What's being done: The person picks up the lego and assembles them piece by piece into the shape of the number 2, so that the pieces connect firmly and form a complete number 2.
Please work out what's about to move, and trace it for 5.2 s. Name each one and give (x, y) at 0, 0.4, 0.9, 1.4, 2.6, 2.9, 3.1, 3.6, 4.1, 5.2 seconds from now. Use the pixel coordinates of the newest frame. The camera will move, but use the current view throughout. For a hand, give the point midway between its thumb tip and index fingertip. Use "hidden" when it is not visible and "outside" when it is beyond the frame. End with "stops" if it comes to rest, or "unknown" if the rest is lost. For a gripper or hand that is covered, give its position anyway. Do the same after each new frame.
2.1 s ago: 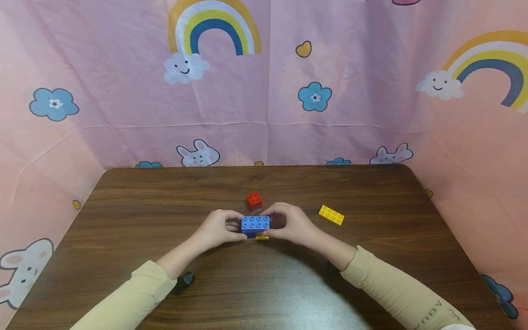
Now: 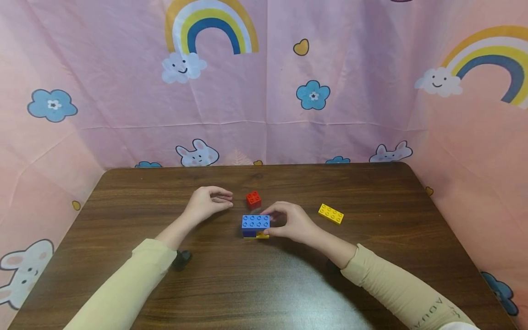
red square lego brick: (253, 200) (253, 200) (253, 200) (254, 199) (253, 200) (253, 200) (251, 199) (248, 199) (243, 194) (255, 204)
left hand: (224, 200) (232, 197) (240, 198) (246, 200) (245, 200) (244, 199) (243, 197) (238, 197) (232, 192) (245, 202)

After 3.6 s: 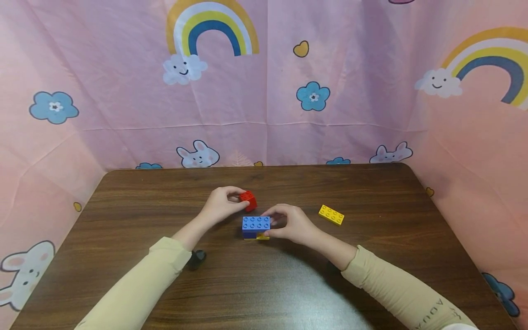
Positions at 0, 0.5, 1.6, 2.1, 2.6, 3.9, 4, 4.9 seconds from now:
red square lego brick: (248, 200) (243, 195) (256, 205) (259, 211) (262, 214) (261, 220) stops
left hand: (238, 198) (233, 193) (246, 203) (250, 209) (254, 213) (255, 219) stops

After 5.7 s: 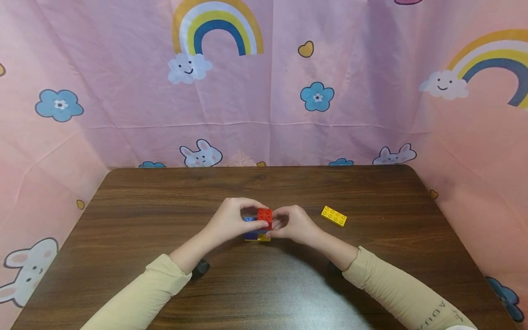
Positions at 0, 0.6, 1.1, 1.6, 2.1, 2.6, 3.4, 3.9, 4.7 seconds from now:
right hand: (259, 228) (259, 229) (259, 229) (259, 229) (259, 229) (258, 229) (260, 226) (268, 220) (285, 206)

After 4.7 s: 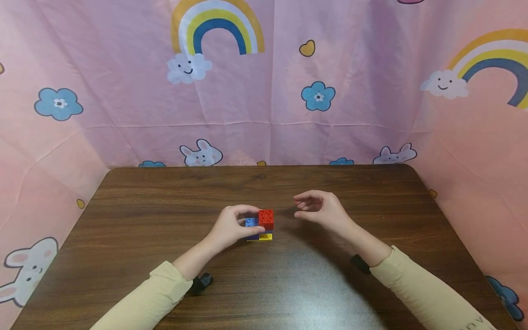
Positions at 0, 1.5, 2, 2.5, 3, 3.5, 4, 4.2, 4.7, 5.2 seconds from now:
right hand: (286, 207) (324, 202) (328, 207) (330, 210) (327, 214) stops

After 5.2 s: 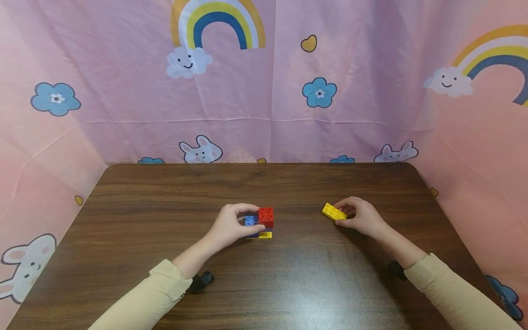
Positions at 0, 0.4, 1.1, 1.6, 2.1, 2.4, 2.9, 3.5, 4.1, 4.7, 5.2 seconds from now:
flat yellow lego plate: (334, 213) (332, 212) (325, 208) (320, 208) (311, 211) (304, 214) (293, 212) (282, 212) (268, 211) (262, 210) (259, 211)
right hand: (327, 215) (325, 214) (318, 210) (313, 209) (305, 213) (297, 216) (286, 214) (274, 214) (260, 213) (253, 211) (251, 212)

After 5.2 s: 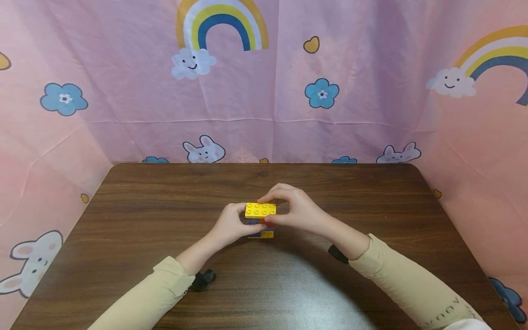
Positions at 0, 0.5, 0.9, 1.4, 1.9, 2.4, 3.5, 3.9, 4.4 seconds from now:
left hand: (255, 219) (255, 219) (255, 218) (255, 219) (255, 219) (256, 219) (255, 220) (249, 221) (242, 223)
right hand: (253, 211) (253, 212) (252, 213) (253, 213) (253, 214) (253, 214) (256, 215) (261, 220) (262, 222)

